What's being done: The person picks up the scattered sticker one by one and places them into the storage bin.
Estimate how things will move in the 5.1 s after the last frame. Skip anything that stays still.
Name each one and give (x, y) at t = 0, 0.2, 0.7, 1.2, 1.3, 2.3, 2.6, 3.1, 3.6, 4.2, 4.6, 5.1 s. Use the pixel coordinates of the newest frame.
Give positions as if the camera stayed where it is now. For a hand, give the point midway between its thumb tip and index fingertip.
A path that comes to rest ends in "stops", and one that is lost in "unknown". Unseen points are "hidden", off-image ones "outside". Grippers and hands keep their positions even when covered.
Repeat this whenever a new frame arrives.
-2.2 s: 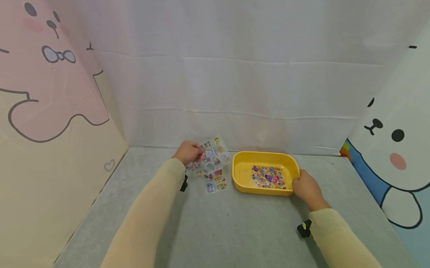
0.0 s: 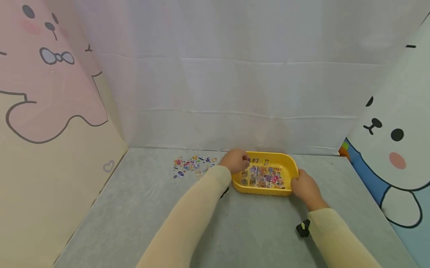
clear sticker sheet with pink and purple stickers: (185, 167) (185, 167) (185, 167) (185, 167) (185, 167) (185, 167) (185, 167) (187, 166) (188, 166) (189, 165) (191, 163) (189, 158)
left hand: (248, 164) (248, 164) (235, 155) (216, 158) (214, 159) (179, 165) (178, 172) (178, 176) (179, 176) (177, 176) (180, 174) (179, 167)

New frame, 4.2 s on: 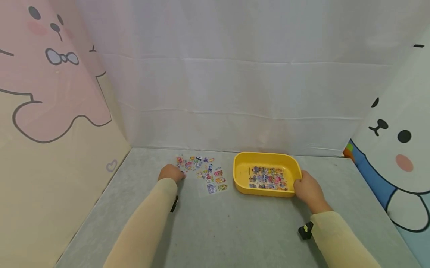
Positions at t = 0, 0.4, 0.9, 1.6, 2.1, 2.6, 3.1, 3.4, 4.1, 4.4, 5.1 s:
clear sticker sheet with pink and purple stickers: (189, 165) (192, 163) (191, 158) (179, 154) (186, 153) (205, 154) (222, 158) (230, 158) (255, 160) (260, 161) (262, 169)
left hand: (179, 176) (182, 174) (181, 167) (171, 163) (179, 163) (197, 165) (212, 168) (221, 170) (248, 172) (253, 170) (254, 175)

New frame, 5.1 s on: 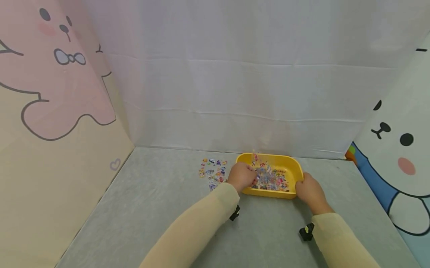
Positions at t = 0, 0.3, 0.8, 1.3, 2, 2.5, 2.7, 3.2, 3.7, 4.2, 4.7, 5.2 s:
clear sticker sheet with pink and purple stickers: (264, 170) (267, 178) stops
clear sticker sheet with small blue and yellow stickers: (213, 169) (213, 169) (213, 169) (213, 169) (213, 169) (213, 169) (213, 169) (215, 168) (214, 166) (212, 165) (203, 164) (211, 161)
left hand: (256, 176) (254, 177) (246, 176) (232, 170) (211, 170) (208, 173) (205, 174) (201, 175) (199, 175) (198, 174) (193, 174) (204, 169)

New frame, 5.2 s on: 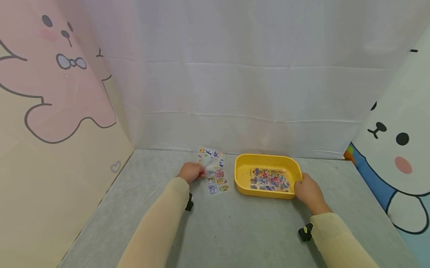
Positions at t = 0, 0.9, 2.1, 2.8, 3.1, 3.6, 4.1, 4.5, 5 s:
clear sticker sheet with small blue and yellow stickers: (210, 162) (219, 157) (251, 162) (260, 167) (261, 169) (268, 177) stops
left hand: (204, 170) (213, 163) (246, 169) (254, 172) (257, 175) (260, 176) (255, 173) (246, 168) (229, 168)

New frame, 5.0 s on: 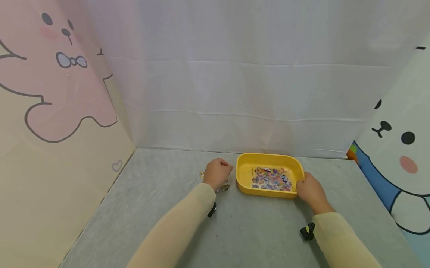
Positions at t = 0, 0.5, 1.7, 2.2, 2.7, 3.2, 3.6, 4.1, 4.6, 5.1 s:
clear sticker sheet with square cartoon stickers: (223, 186) (223, 186) (223, 186) (223, 186) (216, 180) (218, 180) (222, 182) (223, 180) (219, 174) (215, 167)
left hand: (230, 167) (215, 165) (205, 175) (205, 178) (204, 178) (202, 177) (204, 177) (206, 178) (203, 174) (200, 167)

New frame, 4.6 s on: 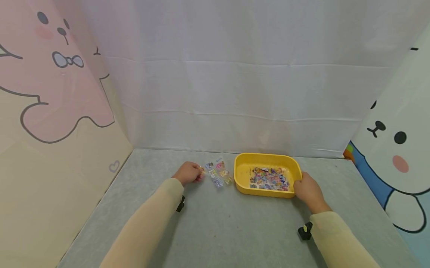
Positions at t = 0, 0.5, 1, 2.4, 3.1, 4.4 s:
clear sticker sheet with square cartoon stickers: (216, 173) (213, 167) (220, 159) (262, 165) (266, 169) (267, 178)
left hand: (201, 174) (198, 168) (204, 161) (245, 164) (254, 171) (242, 168)

